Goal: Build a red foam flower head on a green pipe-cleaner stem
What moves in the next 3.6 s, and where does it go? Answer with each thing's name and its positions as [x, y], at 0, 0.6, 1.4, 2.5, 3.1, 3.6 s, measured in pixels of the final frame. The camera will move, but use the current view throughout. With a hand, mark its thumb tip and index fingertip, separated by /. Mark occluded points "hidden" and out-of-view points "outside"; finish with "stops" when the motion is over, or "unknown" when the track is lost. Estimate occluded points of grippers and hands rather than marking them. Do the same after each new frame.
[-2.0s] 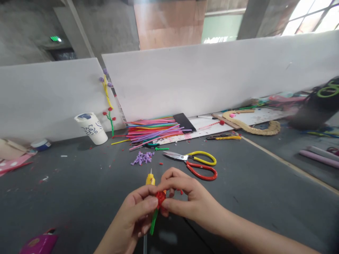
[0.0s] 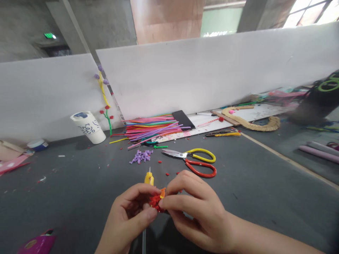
red flower on green pipe-cleaner stem: [156, 202] [156, 202] [157, 192] [124, 166] stops
left hand: [162, 206]/[158, 194] [160, 207]/[157, 194] [161, 194]/[155, 190] [123, 165]/[127, 171] stops
right hand: [174, 207]/[160, 212] [175, 200]/[162, 205] [162, 199]/[153, 188] [174, 168]/[172, 169] [162, 158]/[163, 153] [141, 147]/[143, 141]

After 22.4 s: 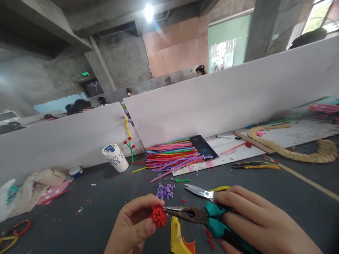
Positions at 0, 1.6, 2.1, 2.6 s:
red flower on green pipe-cleaner stem: [159, 216] [156, 204] [151, 203] [148, 211]
teal-handled needle-nose pliers: [205, 217] [197, 209] [197, 207] [203, 217]
left hand: [161, 220]/[156, 202] [158, 204]/[157, 199] [155, 205]/[150, 195] [143, 209]/[144, 197]
right hand: [224, 221]/[221, 233] [217, 215]/[210, 219] [220, 211]/[217, 221] [222, 226]/[225, 244]

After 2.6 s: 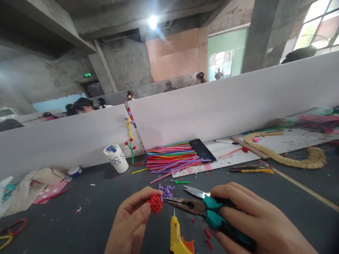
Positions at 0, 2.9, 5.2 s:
left hand: [151, 201]/[151, 192] [165, 206]/[157, 192] unknown
right hand: [221, 217]/[223, 232] [226, 217]/[218, 219] [224, 221]/[216, 227]

